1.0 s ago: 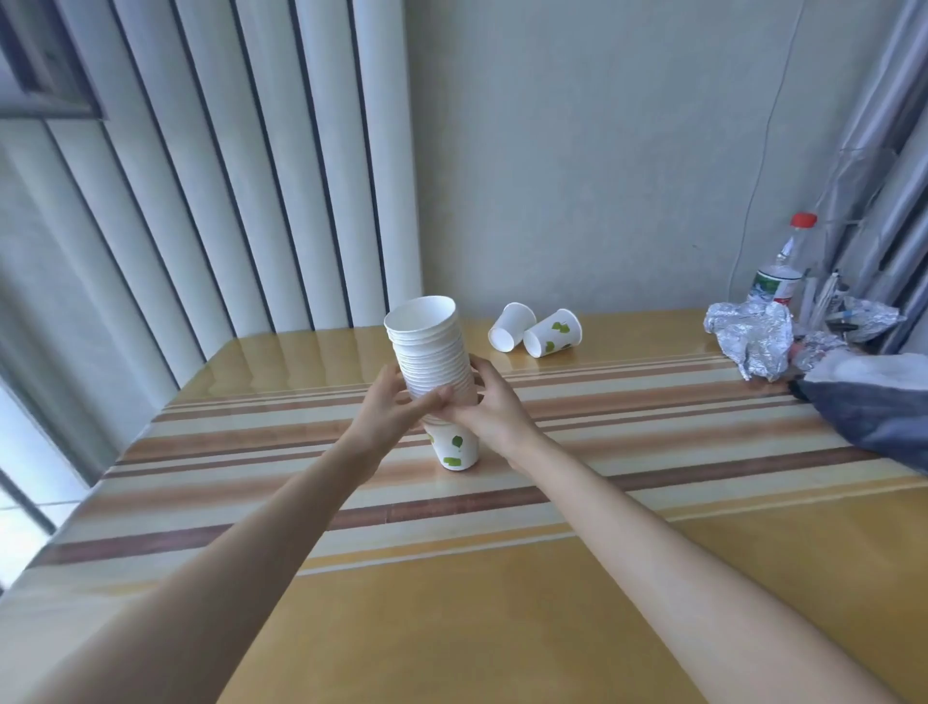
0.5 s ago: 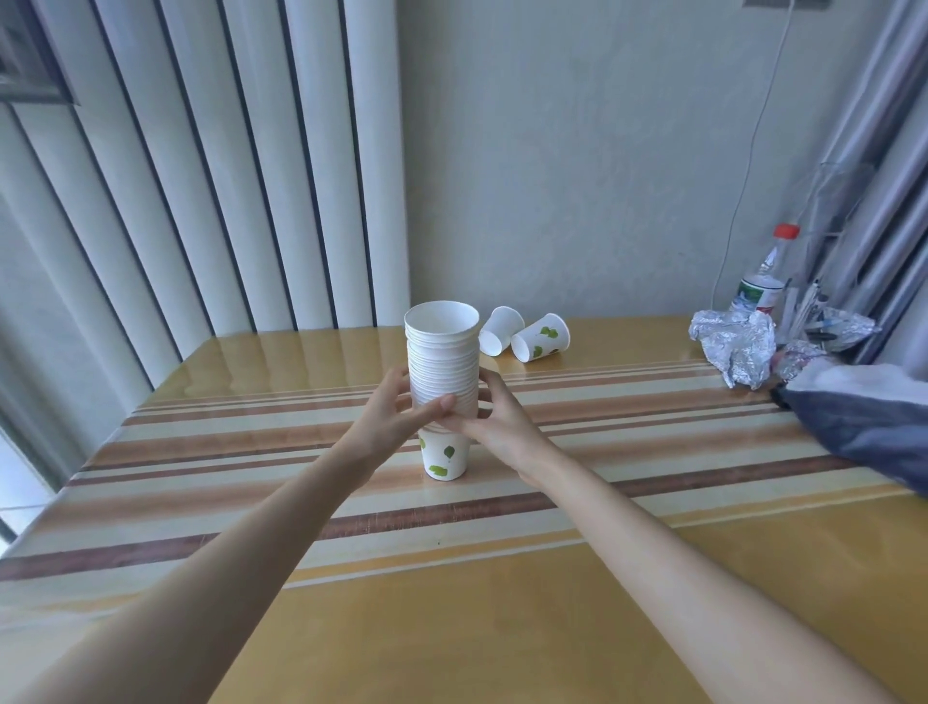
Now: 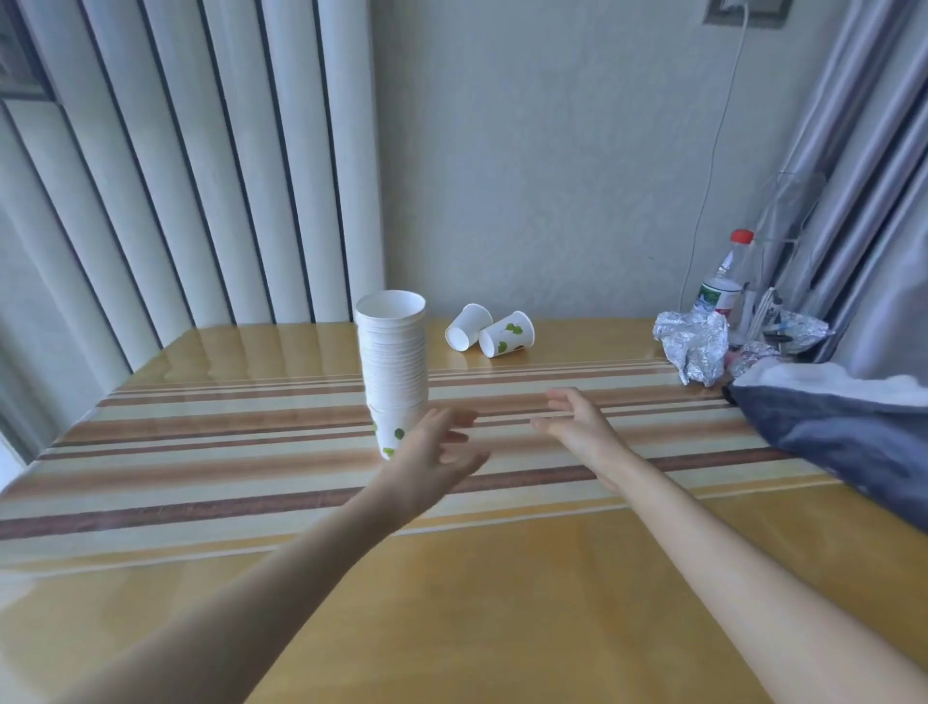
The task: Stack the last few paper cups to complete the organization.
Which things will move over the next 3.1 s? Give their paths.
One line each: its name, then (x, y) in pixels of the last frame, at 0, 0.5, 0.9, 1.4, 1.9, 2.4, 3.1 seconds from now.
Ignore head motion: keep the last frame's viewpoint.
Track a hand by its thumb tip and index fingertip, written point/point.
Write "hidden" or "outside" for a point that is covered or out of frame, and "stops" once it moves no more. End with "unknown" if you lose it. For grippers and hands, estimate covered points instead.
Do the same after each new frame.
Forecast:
plain white paper cup: (467, 327) (467, 327) (467, 323) (511, 279) (383, 224) (397, 305) hidden
paper cup with green leaf print: (506, 334) (506, 334) (505, 336) (564, 306) (456, 210) (413, 204) (392, 306)
left hand: (487, 447)/(483, 417) (501, 315)/(484, 300) (475, 321)/(451, 327) (531, 274)/(504, 298) (408, 239)/(355, 202) (421, 322)/(382, 296) (412, 363)/(388, 335)
right hand: (529, 419)/(540, 393) (538, 329)/(546, 341) (513, 319)/(513, 328) (562, 290)/(563, 299) (431, 185)/(483, 158) (393, 197)/(442, 143) (369, 277)/(401, 261)

